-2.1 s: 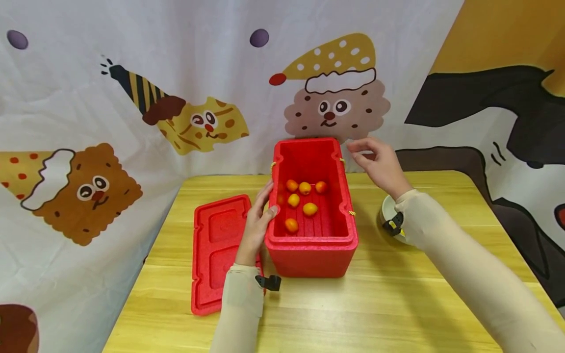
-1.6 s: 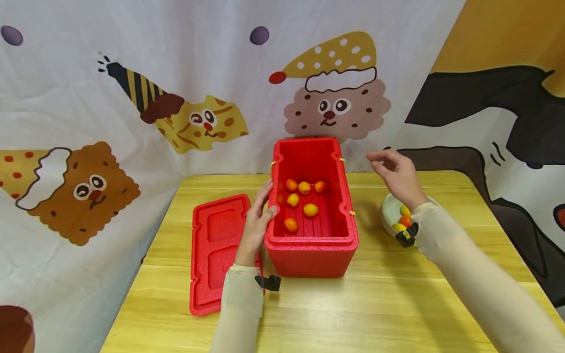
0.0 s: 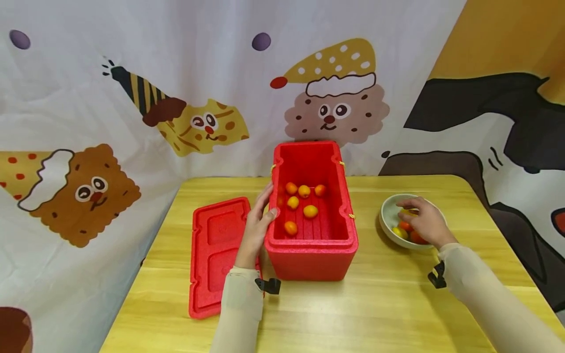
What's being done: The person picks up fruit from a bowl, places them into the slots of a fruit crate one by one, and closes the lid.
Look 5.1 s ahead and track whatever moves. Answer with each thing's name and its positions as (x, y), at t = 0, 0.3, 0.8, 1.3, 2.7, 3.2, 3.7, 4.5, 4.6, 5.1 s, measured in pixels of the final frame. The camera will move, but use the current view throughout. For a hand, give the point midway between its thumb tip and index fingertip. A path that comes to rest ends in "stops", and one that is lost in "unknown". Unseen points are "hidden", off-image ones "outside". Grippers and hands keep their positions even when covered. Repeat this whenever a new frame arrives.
orange-red apricot: (406, 226) (404, 224) (401, 221) (401, 222) (398, 203) (397, 195) (395, 187) (387, 169) (387, 168) (369, 155)
right hand: (402, 210) (404, 218) (402, 221) (401, 220) (401, 199) (400, 192) (399, 183) (390, 164) (390, 163) (372, 150)

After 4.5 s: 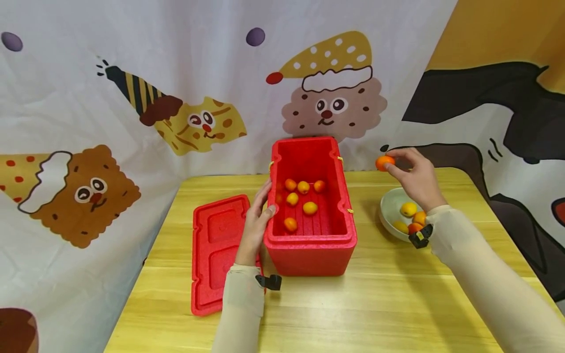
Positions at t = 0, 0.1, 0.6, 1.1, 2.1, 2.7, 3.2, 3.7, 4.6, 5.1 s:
orange-red apricot: (385, 164) (385, 163) (367, 150) (344, 143) (322, 149) (313, 152) (312, 157) (312, 166) (310, 178) (310, 178)
right hand: (388, 159) (388, 157) (369, 145) (346, 140) (322, 147) (314, 151) (311, 155) (313, 156) (336, 147) (387, 137)

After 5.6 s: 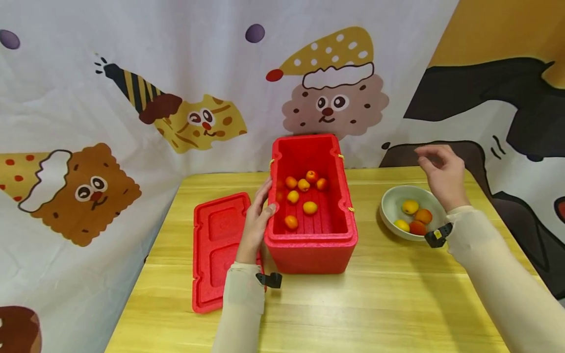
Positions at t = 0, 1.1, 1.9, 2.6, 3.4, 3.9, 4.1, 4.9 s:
yellow apricot: (410, 207) (410, 207) (410, 207) (407, 209) (406, 209) (406, 208) (404, 205) (409, 192)
right hand: (421, 153) (424, 183) (407, 200) (403, 209) (403, 210) (403, 209) (402, 206) (408, 191)

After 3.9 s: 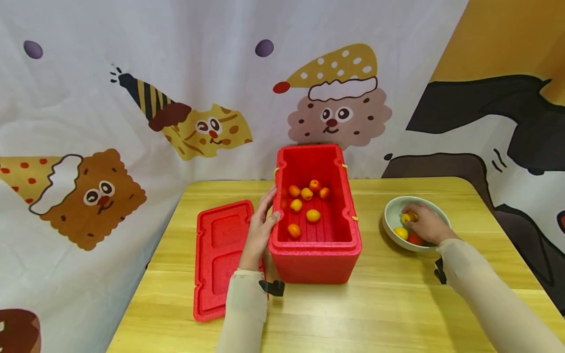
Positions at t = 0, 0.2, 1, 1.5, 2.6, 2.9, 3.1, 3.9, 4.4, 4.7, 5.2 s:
yellow apricot: (409, 218) (407, 215) (412, 201) (409, 197) (398, 175) (398, 171) (392, 165) (374, 154) (363, 150) (353, 150) (331, 156)
right hand: (406, 218) (405, 216) (411, 201) (408, 196) (398, 173) (397, 168) (393, 163) (372, 151) (362, 149) (352, 150) (328, 157)

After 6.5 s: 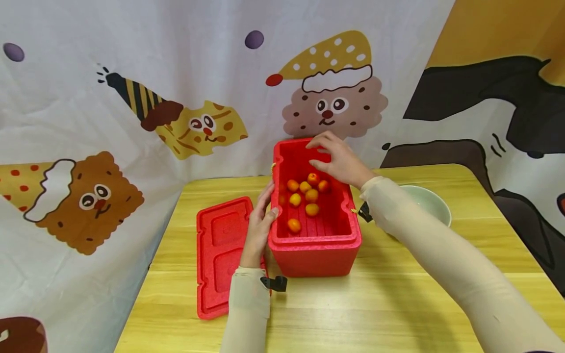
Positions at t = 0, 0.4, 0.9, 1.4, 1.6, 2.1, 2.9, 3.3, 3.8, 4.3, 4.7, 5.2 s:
yellow apricot: (400, 222) (400, 222) (400, 222) (400, 222) (400, 222) (400, 222) (400, 222) (400, 222) (399, 219) (398, 217) (398, 215) (403, 202)
right hand: (310, 157) (314, 157) (328, 154) (349, 149) (358, 151) (386, 161) (405, 194) (402, 214) (399, 221) (398, 219) (398, 215) (403, 204)

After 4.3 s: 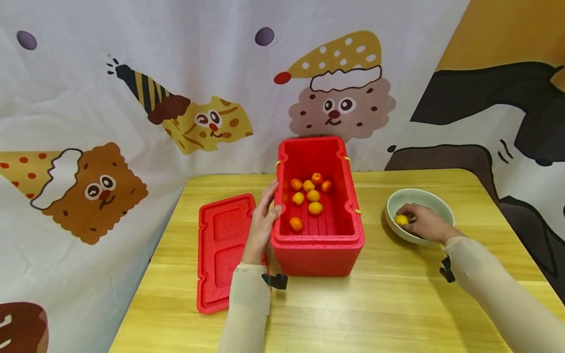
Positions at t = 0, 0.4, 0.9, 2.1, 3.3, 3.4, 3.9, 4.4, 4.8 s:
yellow apricot: (402, 220) (402, 217) (408, 205) (402, 163) (383, 148) (378, 147) (367, 146) (345, 148) (330, 156)
right hand: (401, 222) (402, 218) (407, 207) (402, 163) (382, 147) (377, 146) (365, 145) (343, 150) (329, 158)

